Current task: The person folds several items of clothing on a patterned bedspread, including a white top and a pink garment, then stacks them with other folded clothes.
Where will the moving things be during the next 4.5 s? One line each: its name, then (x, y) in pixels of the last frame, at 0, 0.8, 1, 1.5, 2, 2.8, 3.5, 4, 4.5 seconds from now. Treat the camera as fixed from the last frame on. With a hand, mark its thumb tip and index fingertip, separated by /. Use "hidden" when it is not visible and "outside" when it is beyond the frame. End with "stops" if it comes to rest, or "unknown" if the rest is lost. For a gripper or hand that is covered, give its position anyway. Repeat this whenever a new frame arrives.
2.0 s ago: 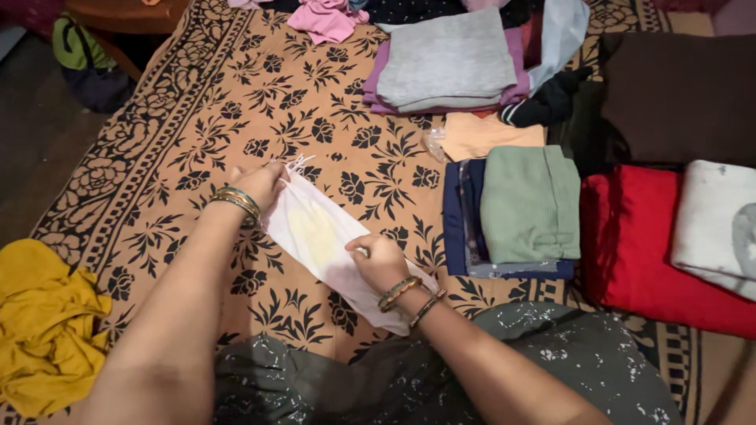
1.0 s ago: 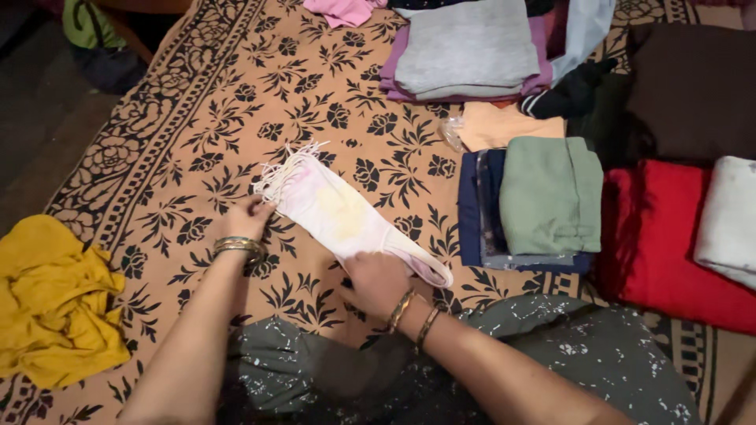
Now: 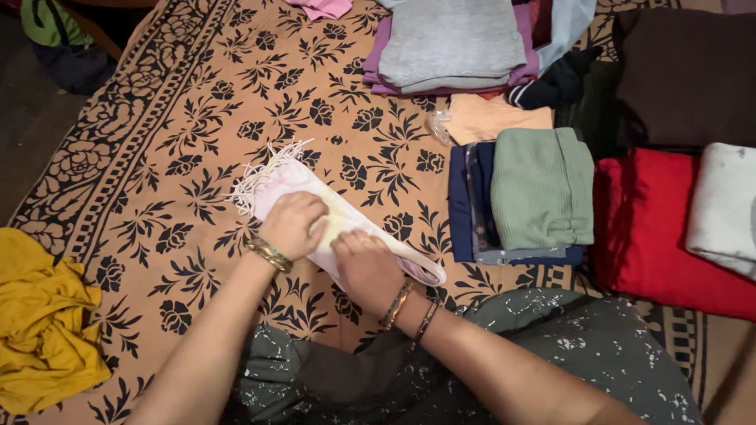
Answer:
white fringed top: (334, 222) (331, 219) (328, 218) (328, 219) (327, 217) (348, 239) (342, 238) (348, 240) (347, 242)
left hand: (318, 219)/(321, 207) (261, 187)/(252, 188) (265, 205)/(266, 210) (274, 189)/(277, 181) (275, 175)/(283, 160) (318, 265)/(346, 233) (299, 245)/(314, 220) (303, 254)/(319, 222) (327, 281)/(330, 233)
right hand: (339, 271)/(340, 252) (342, 279)/(365, 226) (341, 278)/(363, 225) (340, 279)/(362, 227) (341, 279)/(361, 227) (333, 278)/(335, 241) (329, 272)/(336, 224) (354, 250)/(355, 218) (383, 221)/(383, 208)

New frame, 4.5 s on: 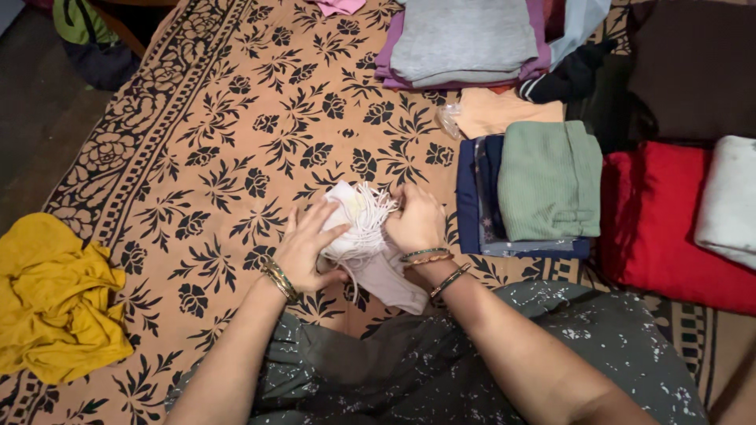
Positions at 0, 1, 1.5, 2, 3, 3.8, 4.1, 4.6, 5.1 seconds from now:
white fringed top: (361, 234) (351, 231) (356, 232) (346, 215) (351, 209) (346, 220) (365, 210) (390, 213) (437, 288)
left hand: (341, 272)/(345, 225) (395, 301)/(394, 242) (402, 296)/(408, 271) (318, 220)/(315, 216) (383, 246)/(361, 189) (328, 210)/(319, 217) (365, 228)/(349, 210) (377, 232)/(374, 196) (333, 329)/(375, 245)
right hand: (397, 214)/(397, 200) (416, 231)/(427, 234) (396, 242)/(411, 241) (378, 198)/(367, 197) (402, 196)/(396, 171) (369, 216)/(389, 187) (389, 192)/(381, 191) (410, 198)/(379, 178) (345, 298)/(378, 222)

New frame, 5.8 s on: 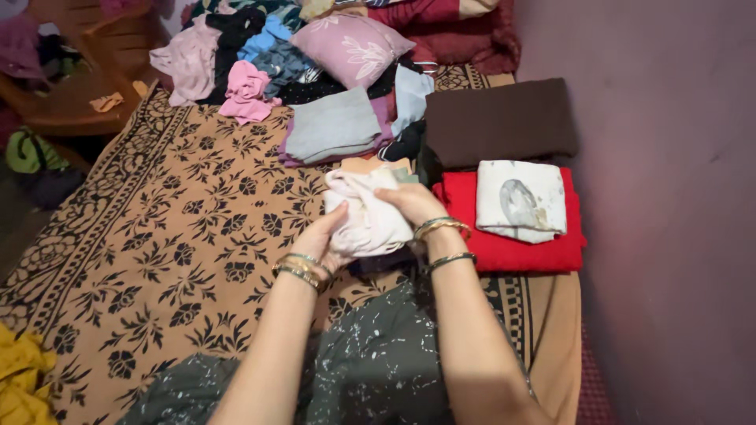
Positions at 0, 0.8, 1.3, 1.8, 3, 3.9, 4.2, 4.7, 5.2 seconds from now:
white fringed top: (367, 213) (387, 195) (386, 199) (429, 158) (426, 157) (387, 204) (385, 209) stops
folded green garment: (405, 177) (405, 177) (405, 177) (394, 219) (355, 191) (317, 166) (340, 147) (376, 173) (371, 173)
left hand: (341, 203)/(356, 206) (370, 199)/(365, 215) (367, 225)/(365, 229) (384, 202)/(380, 214) (336, 185)/(334, 171) (301, 158)/(302, 144) (332, 133)/(347, 127) (364, 154)/(368, 153) (393, 178)/(401, 159)
right hand: (376, 192)/(373, 200) (404, 168)/(423, 152) (390, 185)/(401, 188) (450, 147)/(437, 135) (448, 148)/(435, 135) (403, 189)/(412, 202) (403, 184)/(418, 202) (400, 185)/(419, 201) (397, 184)/(416, 202)

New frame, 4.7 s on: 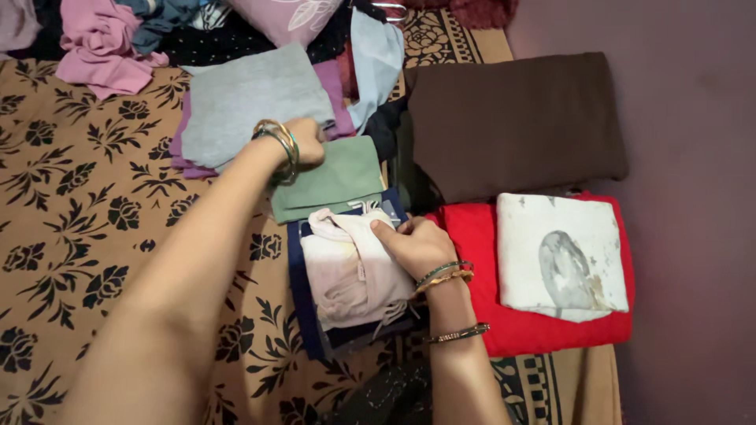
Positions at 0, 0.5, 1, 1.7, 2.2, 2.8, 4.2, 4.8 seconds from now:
white fringed top: (354, 267) (348, 267) (350, 270) (339, 274) (335, 278) (338, 275) (332, 277) (333, 279)
folded green garment: (331, 179) (323, 178) (344, 165) (359, 134) (342, 150) (352, 151) (315, 175) (316, 180)
left hand: (312, 161)/(317, 156) (356, 191)/(365, 162) (341, 108)/(338, 94) (341, 132)/(317, 146) (318, 164)/(299, 154) (337, 159)/(339, 132) (340, 203)/(347, 180) (328, 212)/(352, 189)
right hand: (375, 227)/(401, 243) (371, 228)/(398, 246) (377, 228)/(406, 235) (355, 227)/(387, 228) (351, 230)/(384, 231) stops

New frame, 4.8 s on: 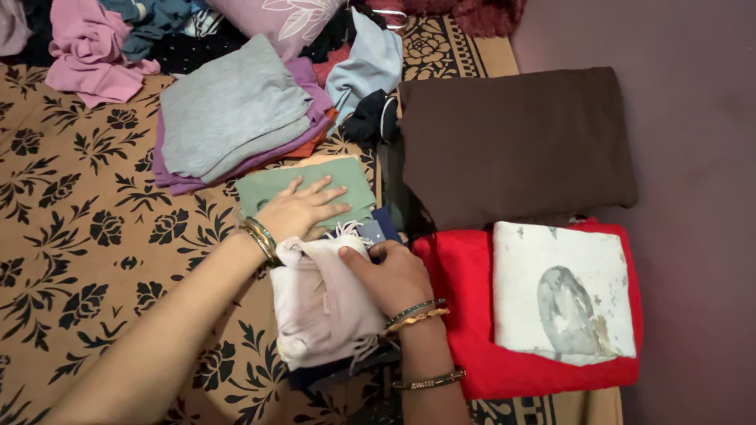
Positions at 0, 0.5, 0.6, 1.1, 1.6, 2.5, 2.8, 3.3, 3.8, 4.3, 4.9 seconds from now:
white fringed top: (325, 301) (321, 307) (322, 307) (324, 304) (326, 304) (328, 265) (337, 264) (327, 277) stops
folded green garment: (310, 197) (319, 200) (320, 192) (324, 189) (304, 194) stops
bright pink garment: (94, 54) (94, 54) (94, 54) (94, 54) (94, 54) (94, 54) (94, 54) (94, 54) (94, 54) (94, 54) (66, 58)
clear plastic wrapper: hidden hidden hidden hidden (243, 216) outside hidden hidden hidden hidden hidden
left hand: (321, 230)/(346, 206) (323, 184)/(314, 164) (329, 179)/(326, 162) (317, 221)/(331, 189) (247, 211)/(253, 183) outside outside outside outside outside outside
right hand: (344, 253)/(375, 257) (345, 253)/(378, 256) (344, 252)/(378, 254) (344, 253)/(377, 256) (347, 251)/(378, 255) (339, 251)/(375, 224) (284, 302)/(298, 270) (210, 390)/(220, 353) (178, 389)/(190, 357) (115, 198)/(115, 175) (119, 159)/(133, 139)

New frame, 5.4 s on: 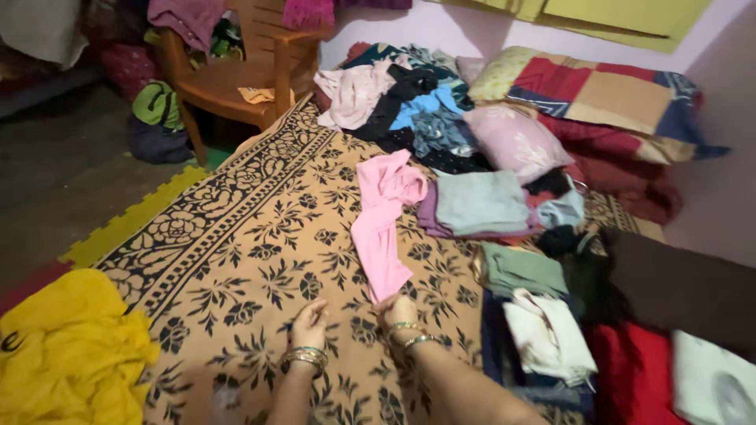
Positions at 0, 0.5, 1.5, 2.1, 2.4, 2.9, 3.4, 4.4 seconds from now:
bright pink garment: (384, 215) (393, 298) (416, 382) outside outside outside outside (431, 414)
left hand: (328, 307)/(326, 296) (380, 389)/(369, 371) outside outside outside outside outside outside/(318, 424)
right hand: (382, 309)/(380, 309) (409, 414)/(401, 414) outside outside outside outside outside outside

